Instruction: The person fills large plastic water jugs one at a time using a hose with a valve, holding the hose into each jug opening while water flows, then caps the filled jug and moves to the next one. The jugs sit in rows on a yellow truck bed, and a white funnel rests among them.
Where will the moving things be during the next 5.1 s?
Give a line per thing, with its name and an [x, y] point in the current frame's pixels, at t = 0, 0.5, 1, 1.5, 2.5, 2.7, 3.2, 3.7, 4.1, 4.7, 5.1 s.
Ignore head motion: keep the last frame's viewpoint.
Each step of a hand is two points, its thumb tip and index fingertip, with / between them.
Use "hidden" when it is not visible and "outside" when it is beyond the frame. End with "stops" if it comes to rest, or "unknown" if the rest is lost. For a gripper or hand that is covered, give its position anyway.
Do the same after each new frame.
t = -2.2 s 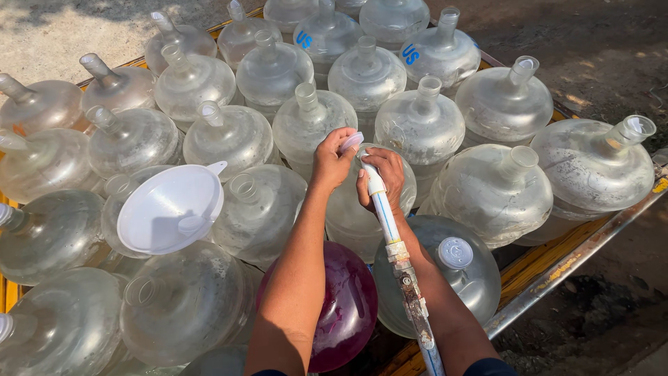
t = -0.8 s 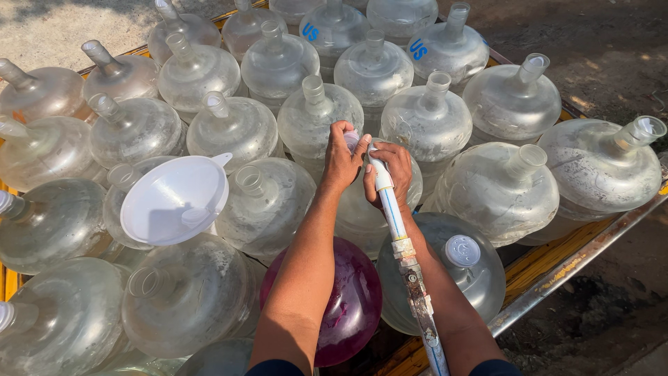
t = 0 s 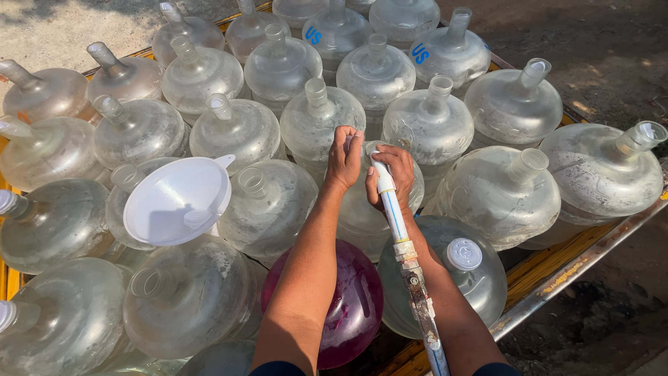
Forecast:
small white jug cap: [350, 141] [347, 140] [349, 142] [351, 144] [350, 148] [349, 147] [346, 145] [357, 156] hidden hidden hidden
left hand: [359, 139]/[353, 136] [348, 131]/[347, 122] [349, 131]/[349, 124] [352, 126]/[353, 128] [341, 131]/[352, 127] [346, 134]/[351, 137] [358, 139]/[348, 137] [362, 160]/[364, 143] [367, 171]/[378, 136] [364, 173]/[380, 146] [366, 172]/[378, 145]

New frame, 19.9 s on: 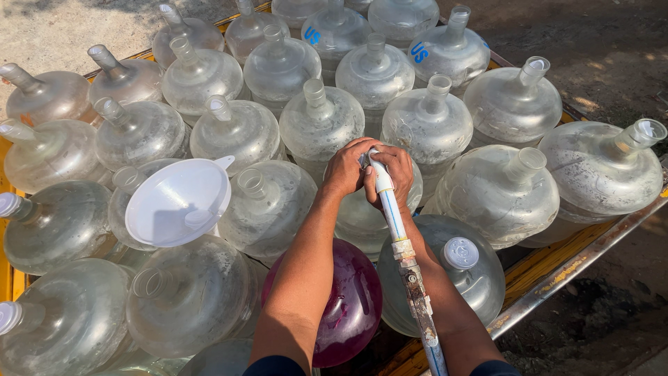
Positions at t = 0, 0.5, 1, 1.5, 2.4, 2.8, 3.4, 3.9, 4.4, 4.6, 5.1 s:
small white jug cap: hidden hidden hidden hidden hidden outside outside [363, 199] hidden hidden hidden
water hose with white pipe and valve: [411, 278] [412, 279] [412, 278] [412, 278] [414, 259] [439, 224] [439, 238] [442, 242] [449, 241] stops
left hand: [365, 170]/[378, 144] [364, 171]/[378, 145] [365, 171]/[377, 144] [367, 171]/[375, 143] outside outside outside [373, 188]/[361, 175] [361, 167]/[365, 139] [367, 164]/[368, 138] [365, 161]/[366, 138]
right hand: [368, 167]/[374, 157] [368, 168]/[374, 156] [367, 168]/[375, 157] [367, 167]/[375, 157] [367, 164]/[374, 151] [370, 176]/[373, 143] [365, 163]/[368, 149] [367, 161]/[372, 149] [373, 192]/[376, 148] [379, 202]/[382, 162] [384, 177]/[380, 169]

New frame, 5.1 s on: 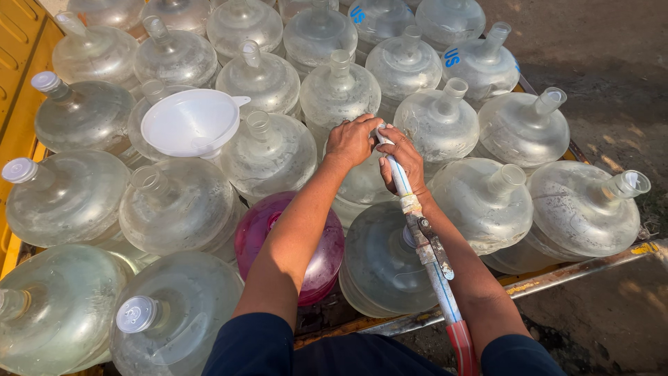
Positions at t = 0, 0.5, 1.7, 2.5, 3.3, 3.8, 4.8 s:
white plastic funnel: [190, 123] [190, 123] [154, 56] [189, 54] stops
left hand: [370, 142]/[379, 121] [289, 125]/[283, 106] [184, 107]/[177, 108] [331, 117]/[335, 90] [369, 146]/[380, 120] stops

